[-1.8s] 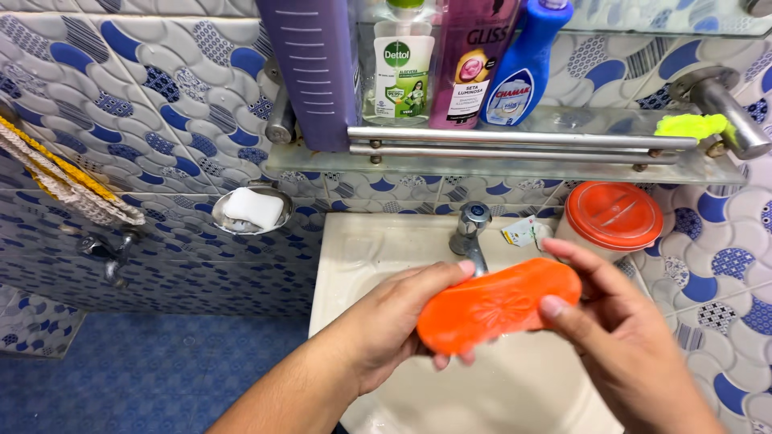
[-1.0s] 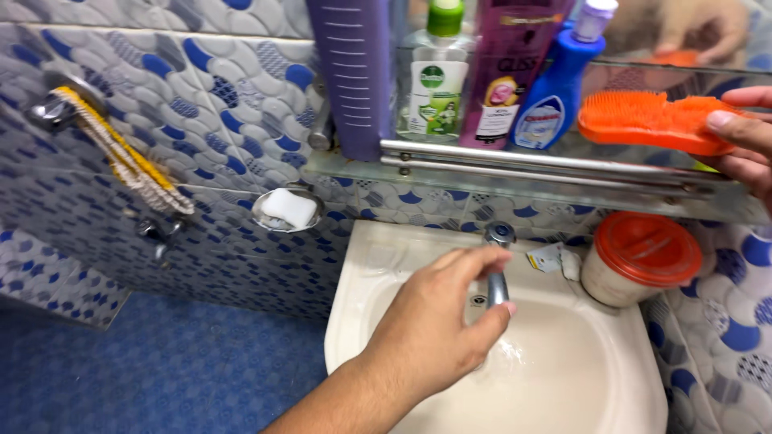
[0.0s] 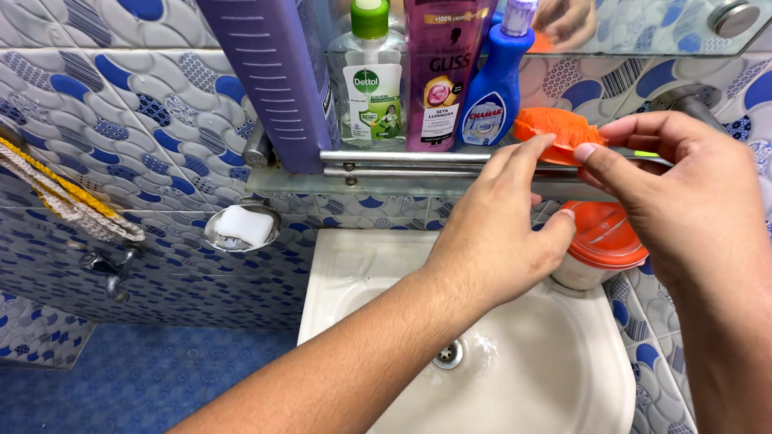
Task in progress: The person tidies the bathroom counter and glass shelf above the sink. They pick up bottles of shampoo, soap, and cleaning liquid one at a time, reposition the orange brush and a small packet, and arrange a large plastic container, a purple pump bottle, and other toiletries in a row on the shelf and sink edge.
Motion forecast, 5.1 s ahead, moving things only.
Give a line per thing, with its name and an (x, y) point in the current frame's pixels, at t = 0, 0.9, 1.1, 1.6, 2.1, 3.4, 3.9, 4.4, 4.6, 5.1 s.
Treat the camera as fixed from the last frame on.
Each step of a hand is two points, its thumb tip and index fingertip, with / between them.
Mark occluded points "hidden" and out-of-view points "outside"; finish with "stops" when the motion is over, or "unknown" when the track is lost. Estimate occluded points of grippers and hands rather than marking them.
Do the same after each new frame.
plastic container with orange lid: (598, 245) (596, 246) (597, 243) (659, 302) outside (597, 44) stops
small white sachet: (513, 247) (513, 247) (513, 247) (513, 247) hidden (510, 248) (504, 253) (547, 241) (601, 266) (537, 120)
left hand: (566, 214)/(538, 135) (472, 276)/(480, 246) (450, 284)/(475, 259) (471, 310)/(487, 297) (651, 223)/(683, 134) (433, 348)/(444, 334) (404, 334)/(414, 323) (408, 325)/(416, 315) (402, 325)/(411, 315) (417, 302)/(428, 291)
right hand: (586, 152)/(600, 134) (563, 265)/(660, 230) (559, 262)/(663, 227) (604, 317)/(692, 314) (740, 121)/outside (523, 260)/(524, 231) (515, 254)/(522, 230) (567, 255)/(580, 252) (607, 262)/(607, 260) (567, 147)/(568, 135)

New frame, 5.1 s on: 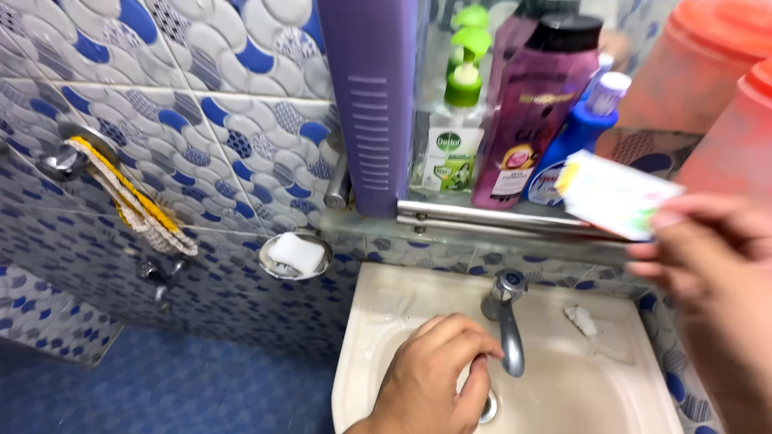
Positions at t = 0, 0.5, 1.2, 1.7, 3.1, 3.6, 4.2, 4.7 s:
small white sachet: (619, 195) (564, 195) (529, 202) (540, 217) stops
small white soap piece: (580, 319) (580, 319) (580, 319) (580, 319) (545, 363) (459, 329) (316, 288) (243, 250)
left hand: (479, 362)/(493, 352) (481, 309)/(496, 298) (467, 302)/(477, 290) (470, 318)/(482, 307) (428, 378)/(432, 362) (420, 335)/(438, 327) (289, 299)/(310, 296) (232, 255)/(239, 252)
right hand: (647, 223)/(647, 210) (595, 212)/(608, 194) (562, 206)/(570, 189) (763, 285)/(753, 286) (563, 358)/(547, 346) (485, 337)/(470, 304) (329, 292)/(333, 273) (242, 259)/(251, 247)

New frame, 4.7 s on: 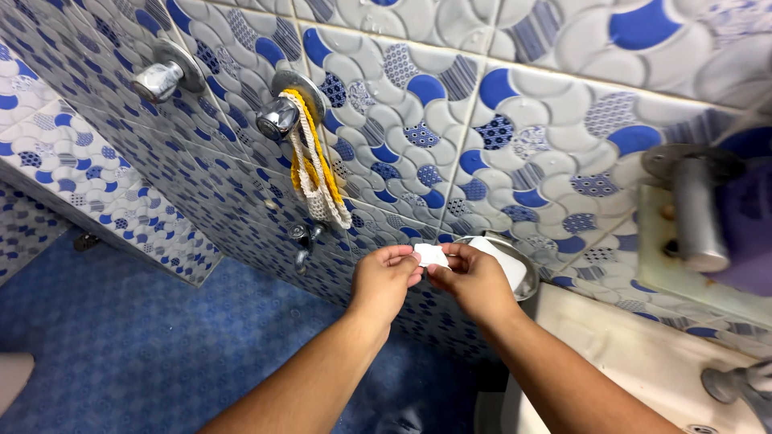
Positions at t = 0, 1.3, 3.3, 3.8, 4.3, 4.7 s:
small white soap piece: (431, 254) (467, 262) (482, 297) stops
left hand: (416, 256)/(416, 250) (460, 270)/(459, 255) outside unknown
right hand: (429, 265)/(431, 248) (467, 279)/(474, 249) outside unknown

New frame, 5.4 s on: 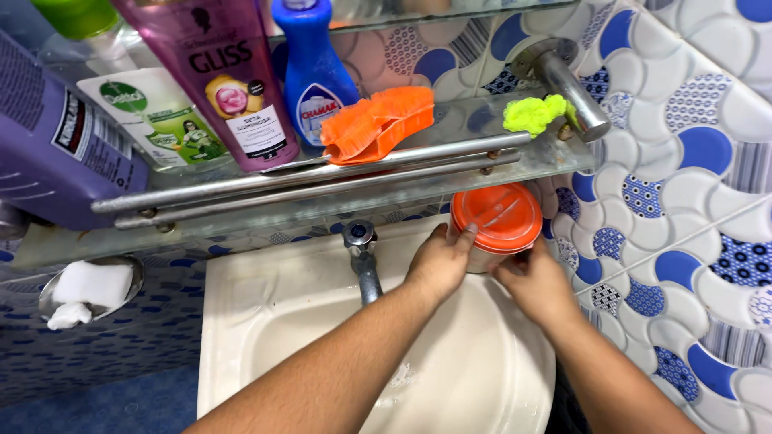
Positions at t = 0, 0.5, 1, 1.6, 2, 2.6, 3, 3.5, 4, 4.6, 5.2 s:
orange scrub brush: (378, 124) (378, 124) (378, 124) (378, 124) (382, 134) (420, 334) (403, 289) (420, 258) (339, 309) stops
plastic container with orange lid: (495, 225) (477, 231) stops
neon yellow cloth: (534, 113) (534, 113) (526, 97) (535, 96) stops
blue Chamak bottle: (317, 78) (317, 78) (317, 78) (317, 78) (317, 78) (317, 78) (317, 78) (317, 78) (317, 78) (317, 78) (292, 49)
left hand: (472, 226)/(449, 226) (455, 303)/(449, 289) (429, 314)/(429, 307) (374, 312)/(383, 300) (349, 321)/(360, 306) (414, 342)/(419, 321) (424, 331)/(413, 296) (435, 317)/(416, 274) (410, 329)/(403, 284) (312, 222)/(261, 129) (355, 195)/(280, 96)
right hand: (502, 264)/(530, 230) (578, 118)/(548, 97) (542, 103)/(540, 90) (389, 184)/(367, 95) (370, 175)/(354, 116) (450, 358)/(440, 328) (420, 336)/(412, 284) (447, 310)/(432, 273) (455, 295)/(446, 267) (363, 97)/(391, 25) (332, 95)/(337, 62)

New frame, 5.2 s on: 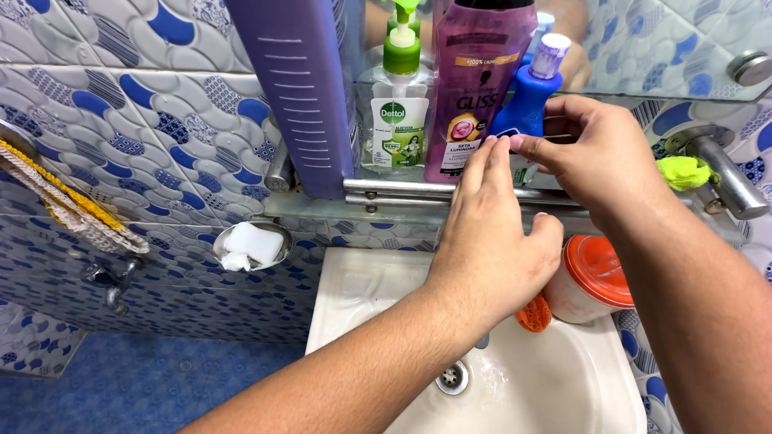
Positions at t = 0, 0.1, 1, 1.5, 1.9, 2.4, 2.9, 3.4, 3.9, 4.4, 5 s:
blue Chamak bottle: (526, 106) (539, 98) (519, 294) (505, 268) stops
pink Gliss shampoo bottle: (475, 90) (475, 90) (475, 90) (475, 90) (475, 90) (475, 90) (507, 64) (523, 292) (437, 272) (429, 253) (430, 254)
left hand: (544, 218)/(494, 135) (540, 217)/(495, 135) (478, 371)/(484, 318) (470, 350)/(478, 300) (454, 325)/(468, 284) (471, 187)/(456, 113) (484, 151)/(449, 57) (467, 338)/(455, 252) (415, 287)/(415, 255) (419, 259)/(416, 239) (417, 263)/(410, 241)
right hand: (517, 140)/(522, 116) (524, 135)/(535, 110) (508, 305)/(535, 301) (491, 284)/(512, 279) (504, 301)/(528, 284) (578, 140)/(613, 86) (481, 119)/(498, 79) (484, 338)/(492, 282) (443, 295)/(454, 281) (433, 287)/(447, 258) (474, 307)/(477, 299)

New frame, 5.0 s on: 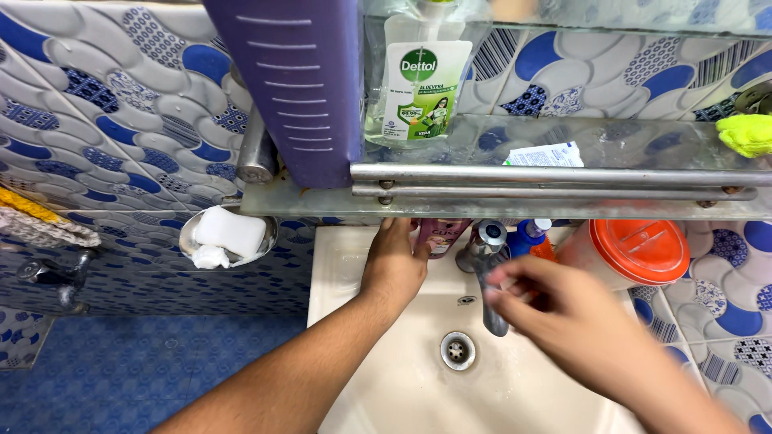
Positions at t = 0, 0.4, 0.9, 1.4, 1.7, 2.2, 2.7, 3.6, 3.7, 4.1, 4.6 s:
Dettol pump bottle: (421, 72) (421, 72) (443, 38) (506, 31) (475, 240) (359, 253) (362, 240) (352, 242) stops
large purple pump bottle: (293, 84) (293, 84) (293, 84) (293, 84) (293, 84) (293, 84) (293, 84) (293, 84) (293, 84) outside outside
left hand: (425, 245)/(416, 219) (365, 272)/(361, 253) (484, 160)/(428, 0) (493, 173)/outside (438, 273)/(392, 170) (350, 263)/(333, 235) (350, 250)/(340, 222) (179, 220)/(143, 172) (159, 131)/outside (331, 9)/outside unknown
right hand: (501, 300)/(500, 287) (662, 74)/(667, 28) (465, 57)/outside (516, 26)/outside (504, 238)/(536, 183) (369, 262)/(381, 231) (375, 244)/(391, 227) (569, 72)/(568, 35) (525, 22)/outside (373, 14)/outside (711, 386)/(720, 276)

